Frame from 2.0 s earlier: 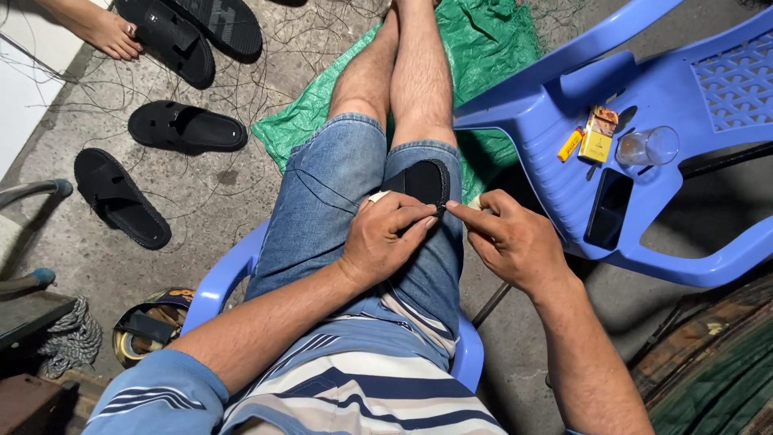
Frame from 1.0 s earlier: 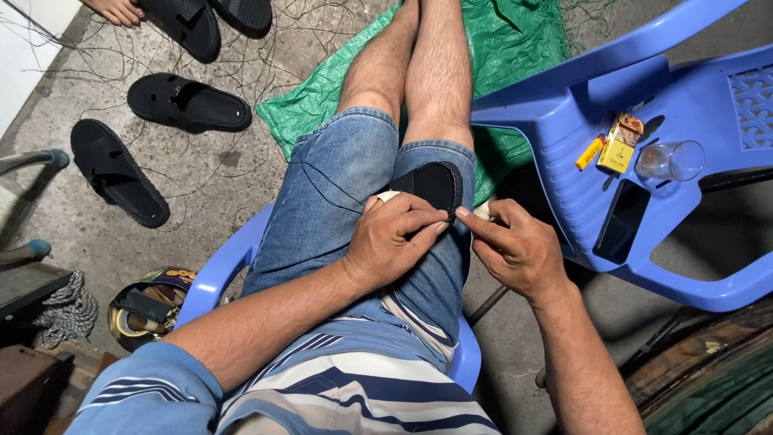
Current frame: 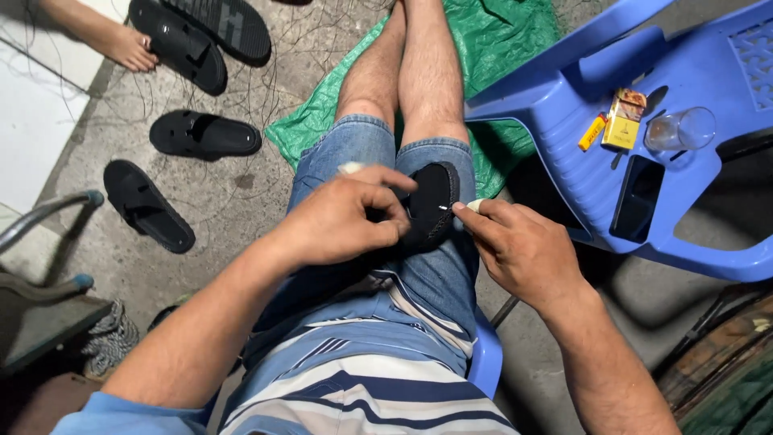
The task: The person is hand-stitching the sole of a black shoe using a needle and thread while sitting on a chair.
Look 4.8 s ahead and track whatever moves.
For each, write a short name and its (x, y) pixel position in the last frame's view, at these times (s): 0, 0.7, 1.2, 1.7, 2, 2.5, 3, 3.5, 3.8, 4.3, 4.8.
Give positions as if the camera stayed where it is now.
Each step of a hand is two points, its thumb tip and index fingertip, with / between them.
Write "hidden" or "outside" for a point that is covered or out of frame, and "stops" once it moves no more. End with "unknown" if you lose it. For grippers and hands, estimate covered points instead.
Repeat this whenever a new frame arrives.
black slide sandal: (425, 210) (428, 209) (416, 209) (410, 201) (407, 213) (410, 211) (414, 212) (394, 217) (394, 217) (414, 191) (418, 186)
brass-handled stitching awl: (461, 210) (477, 221) (485, 219) (443, 229) (618, 212) (465, 217) (476, 223) (486, 199) (454, 206) (456, 203) (470, 199)
black stitching thread: (393, 205) (314, 196) (445, 212) (397, 212) (483, 204) (433, 209) (439, 211) (385, 191) (389, 192) (335, 170) (333, 166)
left hand: (402, 232)/(404, 230) (429, 222)/(456, 198) (416, 220)/(428, 180) (397, 222)/(401, 194) (390, 204)/(403, 195) (401, 249)/(408, 250) (418, 212)/(426, 199) (358, 177)/(367, 161) (311, 155)/(327, 141) (425, 218)/(431, 208) (441, 214)/(444, 203)
right hand: (473, 229)/(456, 214) (470, 240)/(451, 214) (458, 214)/(462, 211) (424, 226)/(411, 212) (645, 171)/(666, 159) (441, 210)/(437, 202) (448, 218)/(445, 209) (485, 202)/(469, 180) (465, 221)/(444, 200) (468, 222)/(443, 203) (477, 220)/(459, 201)

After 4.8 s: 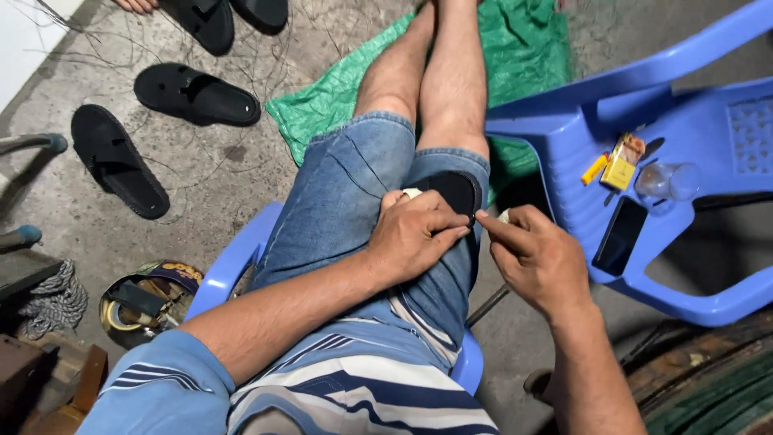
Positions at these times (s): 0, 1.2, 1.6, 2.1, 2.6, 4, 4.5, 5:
black slide sandal: (444, 198) (457, 226) (441, 227) (440, 208) (435, 221) (442, 216) (439, 235) (428, 242)
brass-handled stitching awl: (493, 220) (501, 237) (511, 238) (475, 241) (673, 241) (479, 231) (472, 257) (547, 239)
black stitching thread: (360, 163) (359, 177) (469, 223) (429, 223) (502, 219) (458, 213) (426, 219) (369, 192)
left hand: (463, 230)/(468, 220) (462, 231)/(485, 218) (451, 221)/(477, 196) (423, 234)/(433, 194) (414, 217)/(428, 211) (453, 243)/(457, 186) (437, 269)/(452, 213) (301, 157)/(299, 144)
right hand: (495, 241)/(482, 220) (500, 263)/(482, 233) (484, 235)/(483, 220) (453, 238)/(443, 228) (754, 203)/(741, 198) (464, 224)/(460, 218) (455, 249)/(453, 243) (541, 256)/(531, 219)

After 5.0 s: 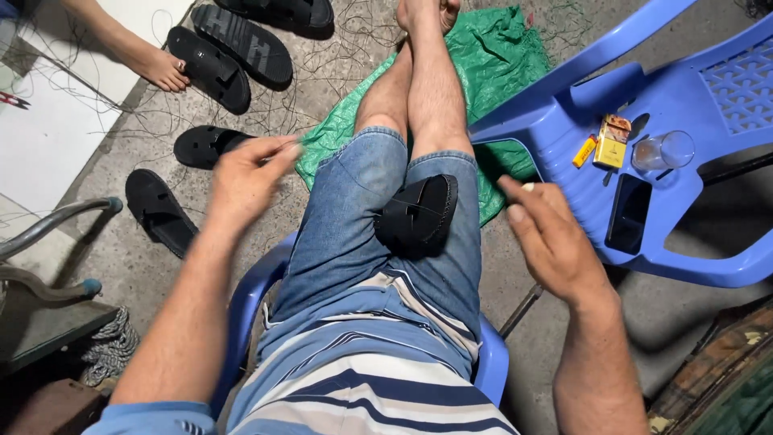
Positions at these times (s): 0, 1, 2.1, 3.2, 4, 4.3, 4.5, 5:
black slide sandal: (417, 216) (429, 198) (437, 194) (451, 211) (440, 216) (440, 217) (425, 222) (424, 218)
brass-handled stitching awl: (519, 196) (472, 217) (484, 211) (483, 221) (500, 232) (520, 245) (758, 325) (513, 236)
black stitching thread: (362, 184) (344, 201) (369, 198) (375, 192) (467, 218) (480, 227) (479, 226) hidden
left hand: (302, 160)/(300, 151) (441, 222)/(445, 214) (458, 221)/(459, 216) (440, 215)/(463, 207) (437, 223)/(460, 193) (459, 236)/(471, 211) (439, 213)/(443, 204) (442, 257)/(424, 190)
right hand: (516, 210)/(503, 182) (481, 240)/(458, 217) (488, 224)/(472, 210) (479, 233)/(471, 218) (490, 234)/(498, 187) (522, 243)/(542, 200) outside (511, 243)/(506, 216)

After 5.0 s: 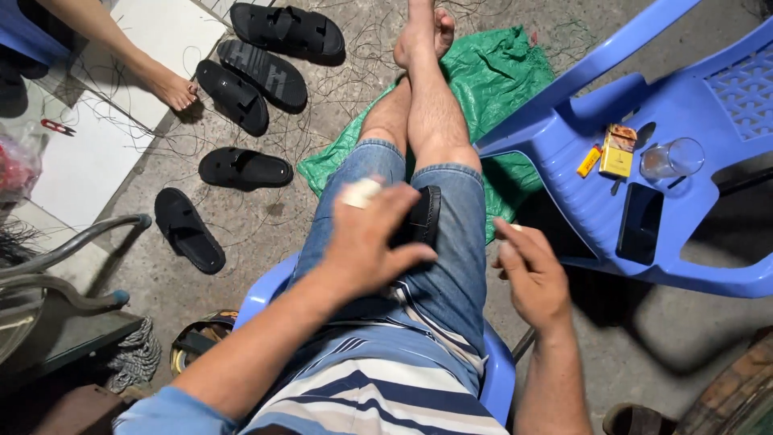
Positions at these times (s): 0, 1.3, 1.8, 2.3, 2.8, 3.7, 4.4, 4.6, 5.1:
black slide sandal: (418, 221) (397, 200) (402, 195) (398, 194) (404, 196) (397, 220) (399, 226) (400, 236) (398, 237)
brass-handled stitching awl: (507, 239) (420, 205) (429, 204) (423, 202) (432, 203) (432, 221) (426, 229) (429, 235) (468, 238)
black stitching thread: hidden hidden hidden hidden hidden (382, 230) (388, 218) (401, 218) (435, 220)
left hand: (435, 258)/(417, 195) (400, 224)/(394, 192) (407, 221)/(403, 187) (403, 219)/(400, 185) (412, 220)/(409, 186) (360, 245)/(365, 240) (389, 229)/(387, 202) (387, 248)/(418, 210) (406, 247)/(418, 214)
right hand: (506, 246)/(500, 220) (424, 223)/(408, 204) (431, 220)/(412, 198) (423, 215)/(407, 194) (431, 213)/(416, 194) (425, 232)/(419, 219) (419, 239)/(412, 220) (420, 246)/(412, 229) (467, 255)/(451, 221)

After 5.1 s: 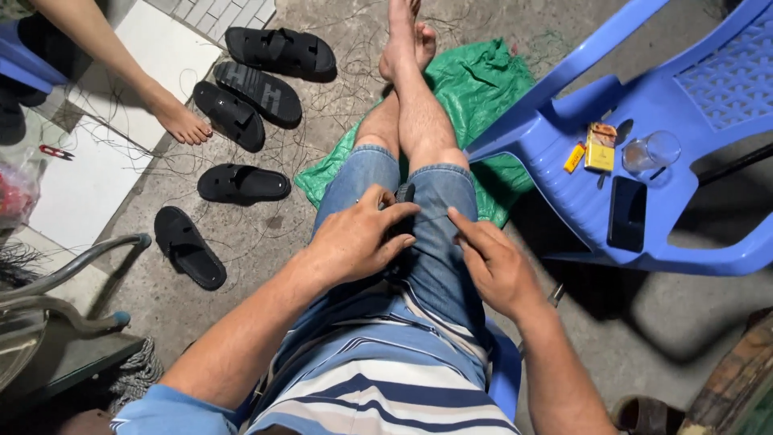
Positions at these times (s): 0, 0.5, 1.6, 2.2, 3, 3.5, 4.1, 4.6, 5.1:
black slide sandal: (400, 230) (411, 226) (414, 241) stops
brass-handled stitching awl: (465, 230) (448, 251) (472, 237) (503, 305) (499, 297) (504, 290) hidden hidden hidden
left hand: (408, 240)/(416, 209) (428, 244)/(430, 215) (323, 257)/(326, 239) (315, 262)/(320, 249) (358, 266)/(358, 236) (323, 269)/(334, 250) unknown
right hand: (465, 246)/(448, 214) (460, 219)/(439, 228) (454, 224)/(453, 217) (486, 297)/(481, 295) (482, 289)/(480, 285) (489, 277)/(483, 279) (388, 57)/(404, 40) (379, 81)/(377, 64) (382, 82)/(376, 66)

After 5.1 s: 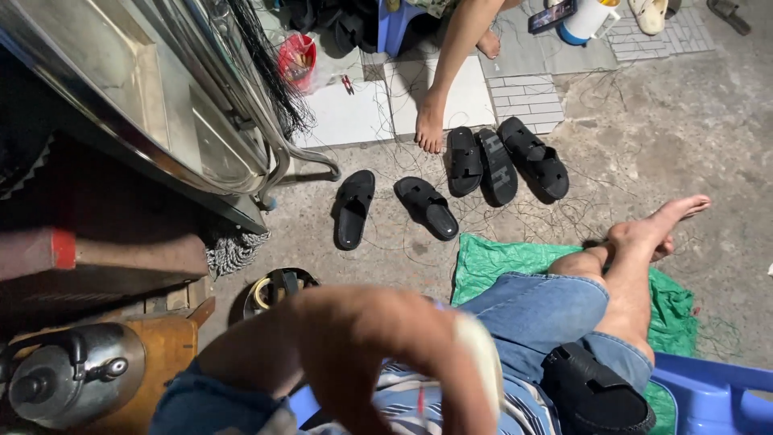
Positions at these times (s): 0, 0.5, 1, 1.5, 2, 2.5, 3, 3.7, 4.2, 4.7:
left hand: outside/(480, 423) outside/(478, 410) (339, 39)/(289, 20) (446, 99)/(449, 107) (606, 320)/(585, 310) outside outside (500, 185)/(503, 192) outside (524, 212)/(541, 200)
right hand: (640, 258)/(658, 248) (638, 254)/(655, 250) (634, 247)/(680, 245) (718, 260)/(717, 272) outside outside outside/(643, 424) outside outside outside

